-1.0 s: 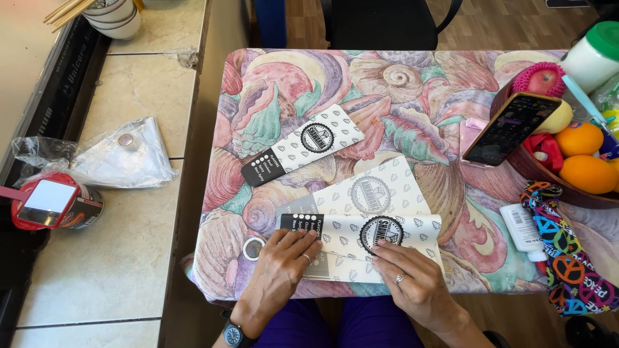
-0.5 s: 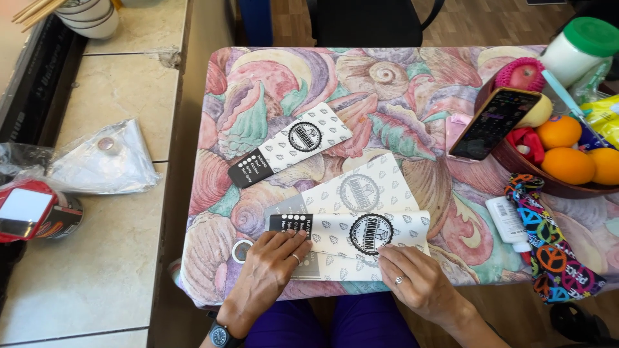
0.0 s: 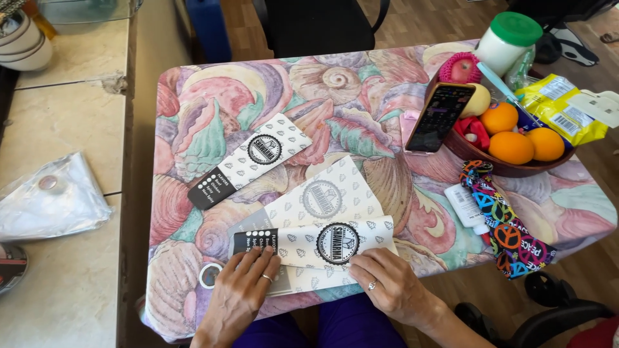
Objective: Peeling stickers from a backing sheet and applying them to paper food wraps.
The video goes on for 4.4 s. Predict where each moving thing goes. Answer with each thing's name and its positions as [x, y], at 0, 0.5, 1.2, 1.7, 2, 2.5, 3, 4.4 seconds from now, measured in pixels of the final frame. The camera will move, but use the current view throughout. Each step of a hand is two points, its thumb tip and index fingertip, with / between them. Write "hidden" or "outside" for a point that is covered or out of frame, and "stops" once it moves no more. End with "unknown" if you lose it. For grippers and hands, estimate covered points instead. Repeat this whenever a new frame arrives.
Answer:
printed paper shawarma wrap with black end: [315, 246] [317, 246] [319, 249] [320, 246] [334, 240] [326, 253] [334, 242] [317, 247]
small white tape roll: [210, 276] [210, 276] [210, 276] [210, 276] [210, 276] [219, 257] [229, 239] hidden
left hand: [271, 270]/[277, 257] [267, 262]/[278, 258] [322, 284]/[295, 260] [319, 284]/[324, 256] [321, 284]/[332, 263] [317, 280]/[332, 259] [318, 281]/[332, 256] [317, 280]/[326, 255]
right hand: [350, 265]/[352, 268] [373, 267]/[374, 265] [360, 286]/[355, 266] [331, 259]/[348, 262] [243, 283]/[240, 284] [275, 246]/[251, 239] [238, 250]/[221, 243] [316, 233]/[302, 223]

